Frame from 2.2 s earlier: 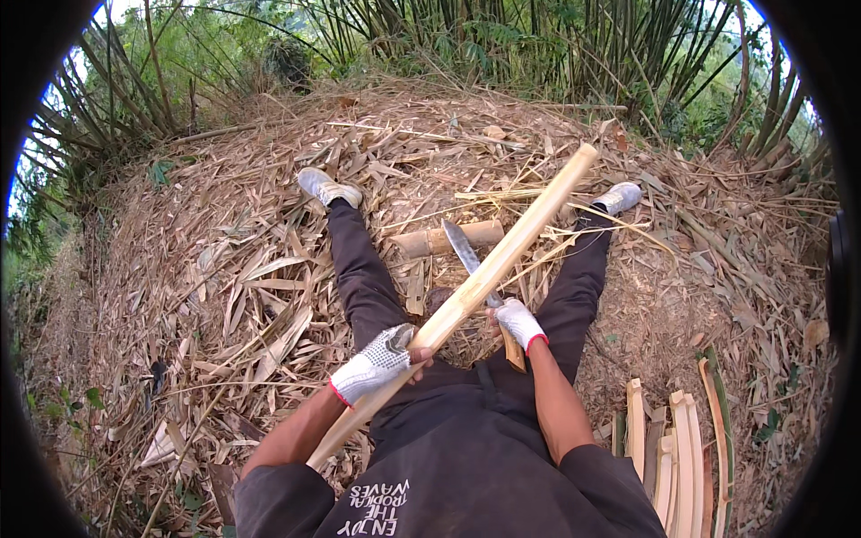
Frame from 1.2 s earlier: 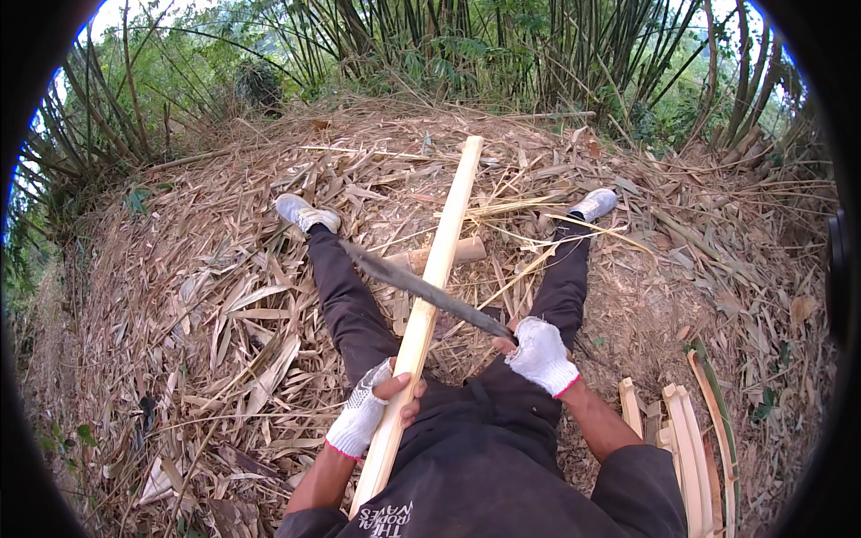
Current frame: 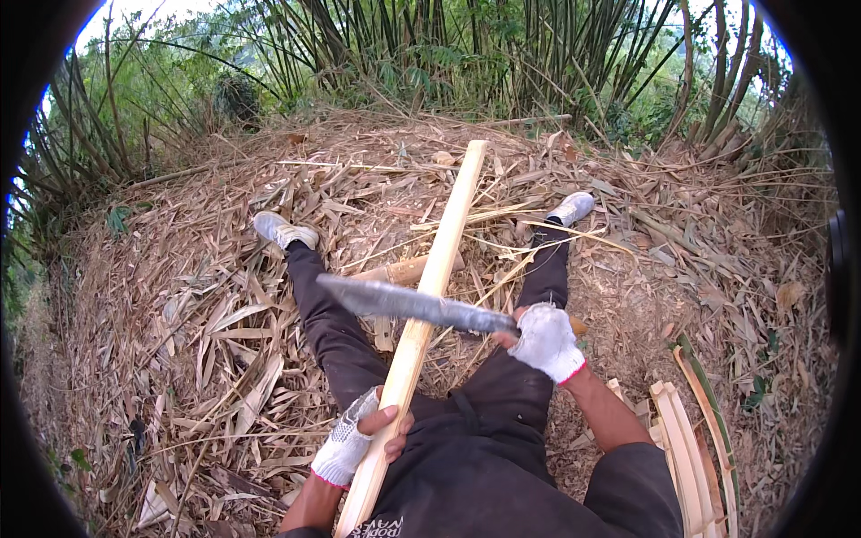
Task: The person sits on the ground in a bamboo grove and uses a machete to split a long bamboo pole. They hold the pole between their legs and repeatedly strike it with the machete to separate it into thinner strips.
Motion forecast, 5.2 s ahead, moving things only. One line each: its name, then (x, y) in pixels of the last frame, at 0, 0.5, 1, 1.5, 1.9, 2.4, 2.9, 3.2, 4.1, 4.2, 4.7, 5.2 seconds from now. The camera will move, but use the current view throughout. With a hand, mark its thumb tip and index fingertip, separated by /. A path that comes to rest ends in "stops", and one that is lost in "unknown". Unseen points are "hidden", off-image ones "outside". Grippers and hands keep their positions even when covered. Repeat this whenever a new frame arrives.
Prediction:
long pale bamboo strip: (414, 339) (422, 350) (437, 328) (441, 323) (447, 323) (443, 323) (425, 322) (427, 314) (425, 328) (429, 328) (442, 324) (445, 319)
machete with wooden handle: (457, 315) (462, 333) (503, 276) (496, 280) (533, 234) (588, 204) (456, 351) (462, 329) (482, 282) (480, 299) (507, 269) (512, 256)
left hand: (395, 408)/(399, 399) (400, 422)/(405, 409) (401, 429)/(402, 416) (395, 447)/(393, 434) (392, 461)/(393, 455) (394, 458)/(393, 444) (409, 428)/(405, 398) (408, 431)/(404, 399) (407, 435)/(405, 410) (408, 440)/(404, 413) (408, 450)/(403, 424) (407, 460)/(401, 432)
right hand: (495, 335)/(525, 328) (504, 346)/(534, 334) (523, 313)/(549, 309) (534, 296)/(559, 295) (556, 257)/(578, 267) (592, 231)/(597, 255) (497, 362)/(530, 346) (502, 349)/(534, 334) (511, 319)/(540, 313) (512, 326)/(542, 318) (532, 299)/(558, 294) (545, 273)/(570, 276)

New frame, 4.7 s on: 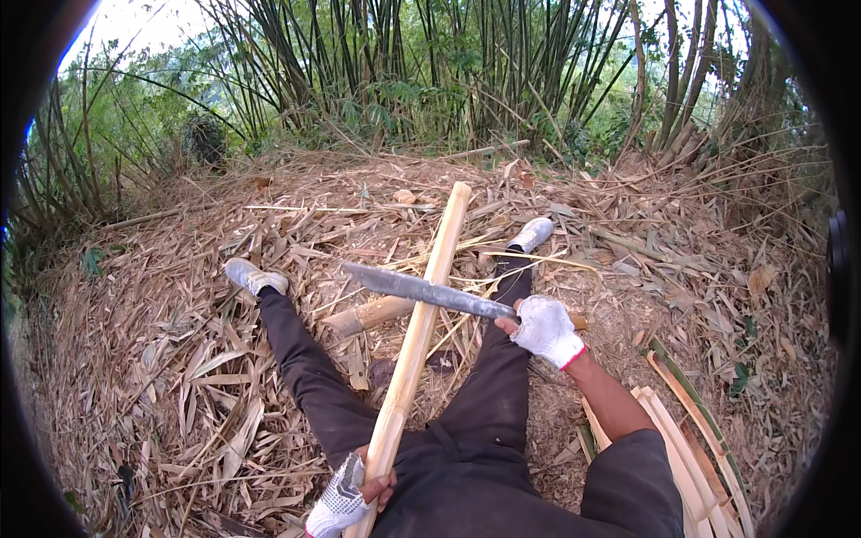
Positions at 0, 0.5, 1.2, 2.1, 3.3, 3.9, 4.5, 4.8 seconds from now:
long pale bamboo strip: (410, 360) (413, 355) (413, 354) (396, 360) (412, 368) (406, 360) (406, 364) (431, 364)
machete with wooden handle: (468, 303) (473, 289) (532, 236) (450, 312) (507, 239) (508, 249) (457, 310) (520, 243)
left hand: (391, 480)/(384, 457) (391, 489)/(383, 464) (392, 481)/(389, 451) (380, 472)/(370, 418) (379, 499)/(373, 470) (384, 490)/(382, 453) (382, 488)/(382, 463) (381, 503)/(379, 477)
right hand: (495, 329)/(521, 321) (505, 303)/(531, 302) (541, 263)/(553, 281) (483, 340)/(510, 333) (520, 265)/(541, 277) (522, 279)/(539, 293) (489, 327)/(515, 320) (504, 267)/(526, 277)

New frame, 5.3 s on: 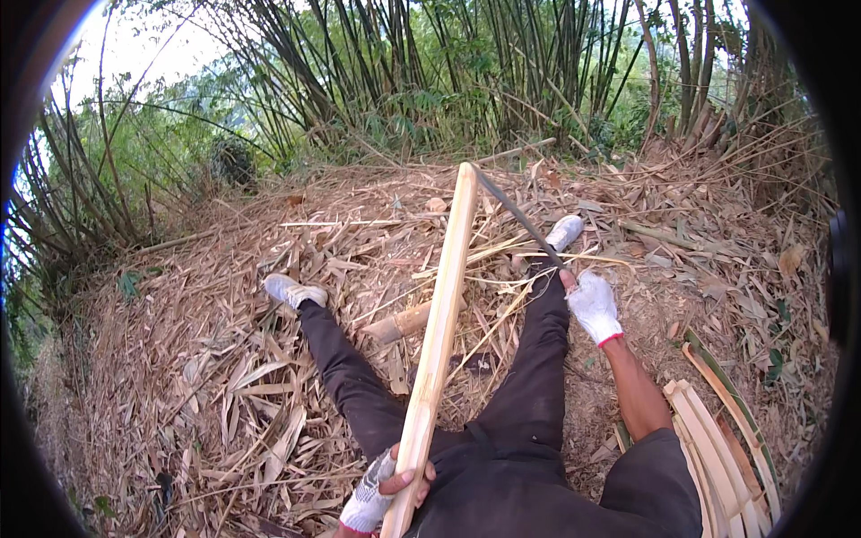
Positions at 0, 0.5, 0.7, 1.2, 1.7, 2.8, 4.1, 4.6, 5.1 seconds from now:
long pale bamboo strip: (435, 352) (416, 357) (417, 345) (419, 353) (433, 348) (442, 340) (440, 377) (441, 365) (442, 369)
machete with wooden handle: (549, 252) (476, 314) (465, 359) (483, 299) (497, 292) (514, 277) (474, 278) (485, 384) (487, 378)
left hand: (414, 472)/(422, 450) (396, 448)/(408, 437) (400, 453)/(407, 440) (403, 456)/(409, 447) (407, 476)/(409, 467) (400, 476)/(407, 481) (410, 504)/(430, 493) (442, 451)/(447, 436) (446, 465)/(448, 445)
right hand: (565, 277)/(582, 294) (506, 345)/(535, 335) (505, 363)/(532, 347) (511, 328)/(537, 320) (533, 304)/(556, 299) (542, 299)/(567, 295) (457, 297)/(464, 310) (510, 397)/(533, 389) (507, 394)/(530, 392)

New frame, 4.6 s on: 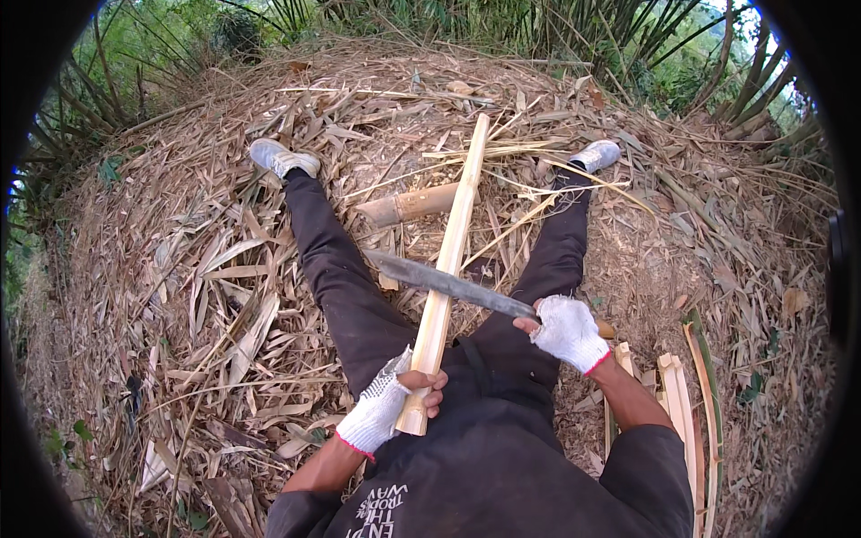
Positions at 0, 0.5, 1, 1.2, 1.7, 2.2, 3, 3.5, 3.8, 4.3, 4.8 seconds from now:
long pale bamboo strip: (447, 269) (448, 275) (436, 285) (433, 285) (425, 289) stops
machete with wooden handle: (490, 299) (493, 291) (478, 281) (497, 248) (471, 268) (460, 300) (509, 231) (492, 268) (500, 250) (490, 260) (471, 295)
left hand: (434, 379)/(440, 358) (438, 399)/(440, 370) (420, 421)/(419, 388) (414, 424)/(413, 388) (408, 428)/(411, 400) (384, 409)/(402, 410) (383, 410)/(394, 416) (371, 408)/(403, 382) (374, 412)/(404, 385) (370, 412)/(403, 386) (367, 399)/(400, 396)
right hand: (516, 321)/(542, 317) (513, 317)/(537, 319) (505, 291)/(530, 295) (506, 268)/(530, 278) (495, 278)/(521, 281) (493, 306)/(517, 303) (519, 248)/(536, 260) (506, 287)/(528, 292) (513, 273)/(534, 280) (513, 274)/(534, 278) (501, 309)/(525, 309)

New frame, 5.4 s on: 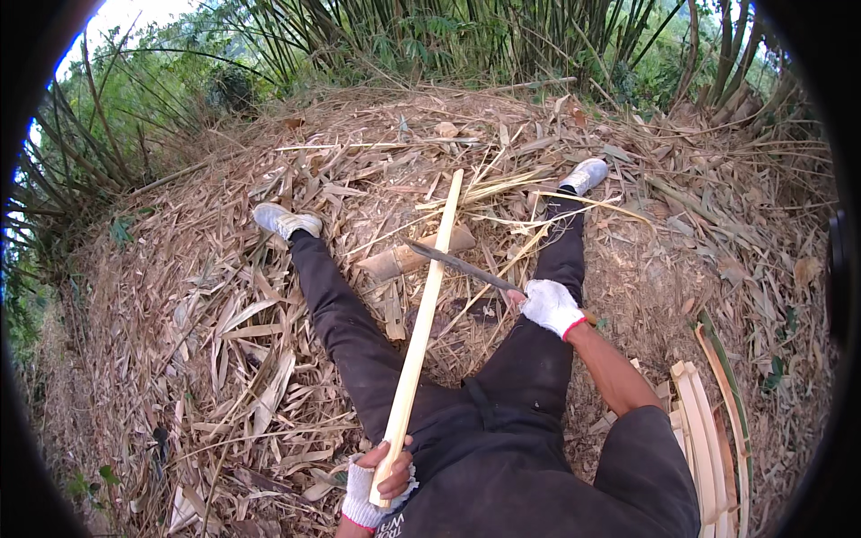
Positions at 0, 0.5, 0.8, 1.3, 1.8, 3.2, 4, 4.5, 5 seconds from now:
long pale bamboo strip: (421, 332) (419, 333) (421, 335) (420, 342) (410, 352) (413, 357) stops
machete with wooden handle: (496, 281) (498, 282) (497, 279) (506, 267) (496, 274) (465, 316) (517, 260) (449, 401) (463, 350)
left hand: (377, 443)/(406, 440) (381, 445)/(411, 440) (386, 446)/(415, 441) (393, 449)/(421, 438) (401, 456)/(423, 440) (423, 466)/(420, 467) (405, 461)/(419, 447) (402, 465)/(418, 448) (393, 468)/(414, 441)
right hand: (510, 298)/(532, 306) (513, 300)/(534, 305) (511, 292)/(532, 299) (517, 285)/(538, 294) (513, 291)/(535, 297) (491, 321)/(515, 315) (523, 274)/(541, 286) (485, 404)/(497, 383) (494, 363)/(516, 359)

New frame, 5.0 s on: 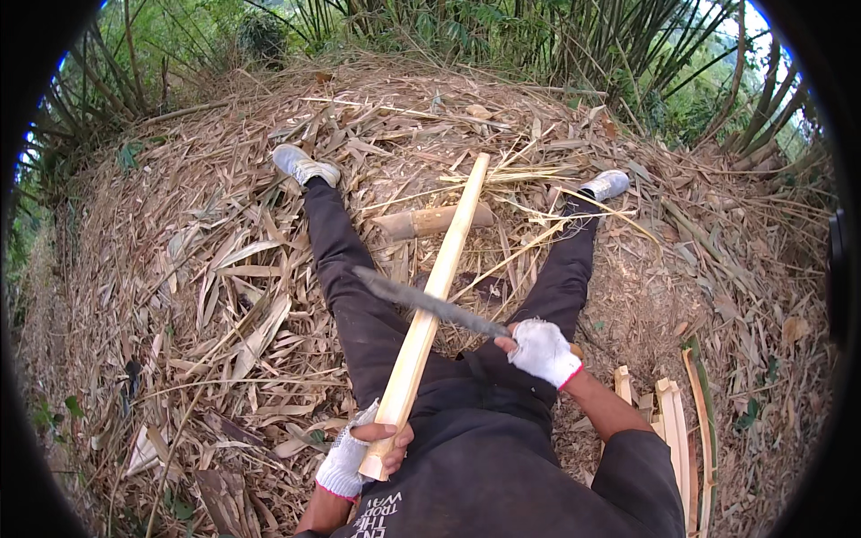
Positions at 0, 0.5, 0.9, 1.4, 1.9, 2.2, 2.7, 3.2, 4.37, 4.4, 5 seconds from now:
long pale bamboo strip: (426, 320) (432, 305) (434, 301) (437, 300) (430, 300) (431, 299) (441, 304) (495, 189) (484, 275) (487, 275) (436, 290)
machete with wooden handle: (471, 321) (504, 281) (501, 277) (503, 277) (480, 304) (511, 269) (551, 274) (528, 238) (583, 279) (587, 278) (554, 274)
left hand: (389, 429)/(412, 404) (376, 423)/(406, 398) (374, 415)/(404, 397) (373, 417)/(404, 399) (363, 415)/(399, 398) (364, 415)/(401, 395) (395, 422)/(424, 395) (548, 395)/(554, 347) (410, 284)/(411, 265) (413, 286)/(412, 270) (420, 375)/(424, 359)
right hand: (500, 340)/(521, 341) (514, 306)/(531, 316) (511, 300)/(529, 311) (513, 294)/(531, 303) (506, 314)/(524, 316) (524, 291)/(538, 301) (545, 266)/(542, 290) (513, 288)/(491, 273) (594, 271)/(571, 267) (600, 271)/(576, 266) (567, 262)/(541, 265)

